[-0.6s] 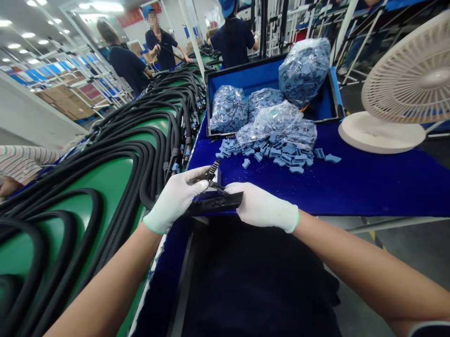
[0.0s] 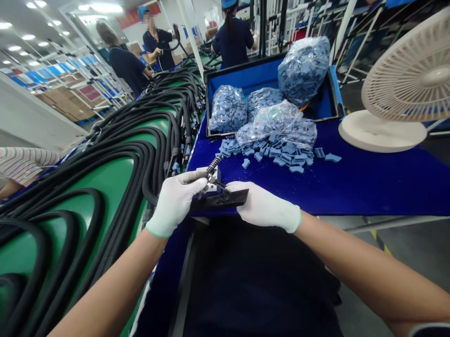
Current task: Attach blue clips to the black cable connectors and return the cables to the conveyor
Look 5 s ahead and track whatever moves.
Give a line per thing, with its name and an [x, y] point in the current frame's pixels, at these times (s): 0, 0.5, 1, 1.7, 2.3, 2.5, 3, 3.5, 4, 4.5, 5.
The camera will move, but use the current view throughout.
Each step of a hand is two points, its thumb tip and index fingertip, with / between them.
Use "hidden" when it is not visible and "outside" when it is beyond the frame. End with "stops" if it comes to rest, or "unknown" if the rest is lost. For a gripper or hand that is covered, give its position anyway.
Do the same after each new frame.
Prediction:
yellow-handled pliers: [222, 186] [222, 184] [223, 184] [225, 182] [225, 185] [228, 193] [223, 189] [240, 175] [262, 187] stops
black corrugated cable with connector: [165, 203] [162, 200] [163, 199] [181, 197] [180, 202] [179, 205] [180, 207] [192, 199] [177, 202] [176, 200] [143, 155]
left hand: [209, 178]/[208, 172] [210, 179]/[214, 173] [209, 180]/[214, 173] [220, 163]/[220, 158] [220, 173]/[219, 165] [216, 176]/[214, 168] [214, 180]/[210, 169] [216, 169]/[216, 167] [231, 198]/[238, 189] [231, 196]/[225, 181] [171, 155]/[169, 157]
right hand: [238, 203]/[229, 205] [237, 204]/[219, 202] [238, 202]/[223, 202] [233, 197]/[230, 200] [233, 199]/[233, 203] [236, 204]/[235, 203] [231, 198]/[231, 196] [241, 209]/[237, 185] [236, 208]/[234, 183] [237, 204]/[238, 185] [249, 165]/[246, 167]

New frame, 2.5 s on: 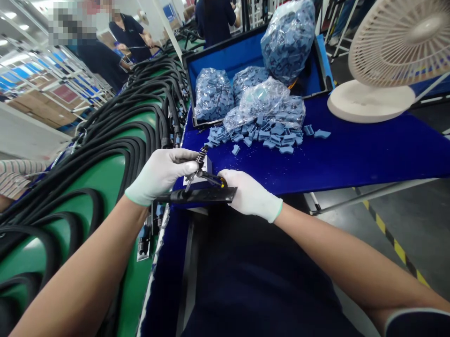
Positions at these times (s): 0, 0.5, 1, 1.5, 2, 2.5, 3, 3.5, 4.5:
yellow-handled pliers: [218, 182] [214, 179] [229, 162] [252, 172] stops
black corrugated cable with connector: [165, 198] [168, 199] [178, 191] [161, 195] [160, 193] [117, 150] [143, 136] [143, 137] [147, 135]
small blue clip: hidden hidden hidden hidden hidden hidden [219, 152] [195, 164] [174, 165]
left hand: [201, 165]/[199, 157] [199, 169]/[196, 159] [200, 157]/[201, 156] [218, 185]/[225, 176] [218, 183]/[212, 169] [148, 148]/[147, 151] [170, 142]/[167, 145] [168, 143]/[165, 145] [170, 145]/[169, 142]
right hand: [225, 191]/[224, 190] [221, 186]/[221, 184] [232, 195]/[225, 172] [224, 194]/[220, 170] [224, 190]/[224, 171] [238, 152]/[235, 154] [219, 157]/[215, 156] [194, 169]/[196, 169] [175, 174]/[188, 169]

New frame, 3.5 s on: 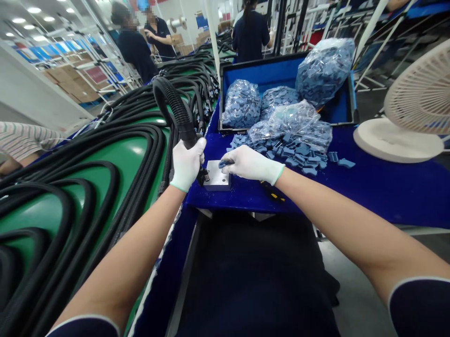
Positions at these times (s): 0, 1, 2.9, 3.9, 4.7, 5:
yellow-handled pliers: [273, 192] [273, 192] [273, 192] [241, 183] [242, 183] [260, 168]
black corrugated cable with connector: hidden hidden [172, 204] [181, 178] [192, 186] [188, 172]
small blue clip: [224, 165] [204, 162] hidden hidden hidden hidden
left hand: [206, 140]/[201, 141] [206, 142]/[204, 139] [206, 227]/[214, 226] [225, 174]/[224, 168] [230, 165]/[227, 156] [231, 156]/[227, 151]
right hand: [223, 169]/[223, 170] [203, 171]/[215, 168] [232, 208]/[242, 212] [246, 200]/[237, 196] [239, 189]/[240, 187] [264, 184]/[257, 176]

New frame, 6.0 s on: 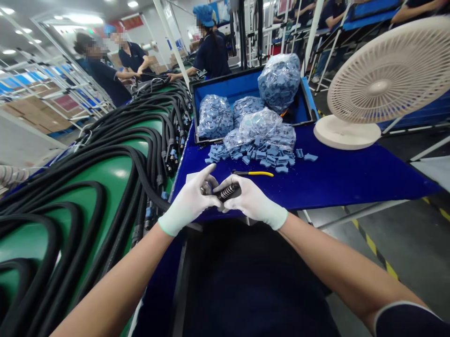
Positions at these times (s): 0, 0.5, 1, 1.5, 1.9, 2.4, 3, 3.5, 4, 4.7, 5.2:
yellow-handled pliers: [253, 174] [253, 174] [253, 174] [253, 174] [253, 174] [253, 174] [253, 174] [253, 174] [253, 174] [232, 185] [215, 189]
black corrugated cable with connector: [165, 205] [160, 208] [164, 199] [161, 168] [158, 150] [155, 150] [105, 191] [119, 260] hidden hidden hidden
black corrugated cable with connector: hidden hidden hidden hidden hidden hidden hidden [76, 273] [93, 227] [147, 204] [150, 196]
small blue clip: hidden hidden hidden [283, 165] [229, 174] [175, 181] [107, 238] [111, 312] hidden hidden hidden
left hand: [223, 202]/[214, 164] [222, 204]/[222, 170] [191, 200]/[202, 200] unknown
right hand: [227, 207]/[222, 191] [226, 215]/[223, 195] [228, 227]/[226, 212] [281, 166]/[287, 165] [230, 179]/[231, 177] [181, 186]/[191, 187] [183, 191]/[186, 191] [180, 200]/[178, 199] [168, 269]/[159, 258] [242, 190]/[236, 192] [222, 203]/[211, 204]

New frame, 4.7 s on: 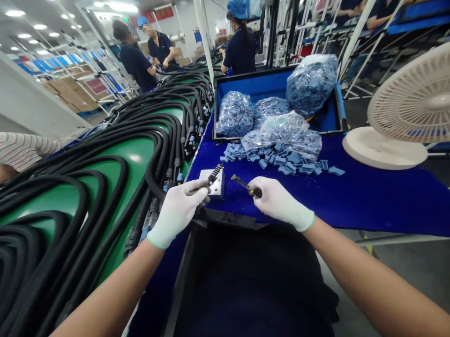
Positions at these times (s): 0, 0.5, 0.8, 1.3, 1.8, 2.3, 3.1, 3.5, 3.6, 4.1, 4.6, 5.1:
yellow-handled pliers: [249, 188] [233, 192] [234, 194] [233, 191] [253, 178] [269, 189] stops
black corrugated cable with connector: [162, 195] [167, 188] [171, 185] [173, 188] [170, 185] [188, 193] [173, 176] [168, 136] [172, 140] [178, 142] [160, 146] [110, 249]
small blue clip: hidden hidden hidden hidden hidden hidden hidden [254, 162] [255, 162] [197, 173] [186, 177] [95, 305]
left hand: [210, 189]/[209, 183] [215, 184]/[219, 179] [215, 175]/[219, 168] [223, 171]/[223, 165] [225, 167]/[226, 161] [246, 200]/[256, 197] [191, 176]/[199, 177] [195, 146]/[190, 145] [197, 150]/[194, 148] [198, 155]/[195, 150] [174, 153]/[176, 155] [107, 264]/[102, 258]
right hand: [257, 195]/[251, 195] [237, 206]/[226, 206] [244, 201]/[234, 202] [235, 196]/[235, 194] [255, 202]/[251, 183] [248, 211]/[246, 184] [234, 207]/[234, 200] [259, 166]/[255, 164] [258, 168]/[251, 166] [199, 178]/[203, 180] [194, 184]/[202, 183] [206, 182]/[205, 183]

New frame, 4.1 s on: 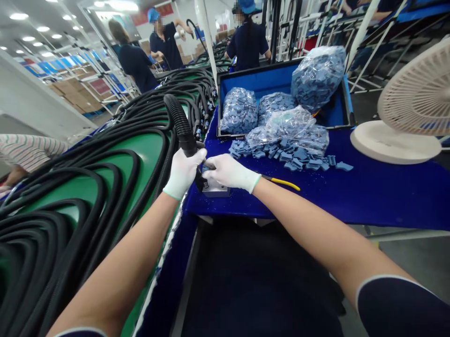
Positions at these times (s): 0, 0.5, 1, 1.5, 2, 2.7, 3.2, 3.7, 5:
yellow-handled pliers: [278, 183] [278, 183] [278, 183] [278, 183] [278, 183] [234, 190] [238, 193] [235, 186] [267, 184]
black corrugated cable with connector: [186, 139] [169, 142] [122, 244] hidden hidden hidden hidden hidden hidden
black corrugated cable with connector: hidden hidden hidden [53, 223] [151, 225] [163, 204] [175, 208] [175, 200] [195, 222]
small blue clip: [205, 169] [194, 174] [110, 296] hidden hidden hidden hidden hidden hidden
left hand: [205, 152]/[203, 147] [183, 149]/[184, 152] [120, 258]/[114, 252] [48, 203]/[59, 196] [195, 234]/[208, 227] [214, 183]/[214, 176] [219, 172]/[223, 166] [228, 171]/[228, 164] [244, 212]/[245, 173]
right hand: [206, 174]/[211, 177] [202, 180]/[210, 180] [213, 179]/[212, 179] [144, 286]/[135, 239] [228, 248]/[235, 242] [246, 204]/[236, 210] [245, 202]/[240, 200] [243, 196]/[244, 197] [251, 216]/[240, 188]

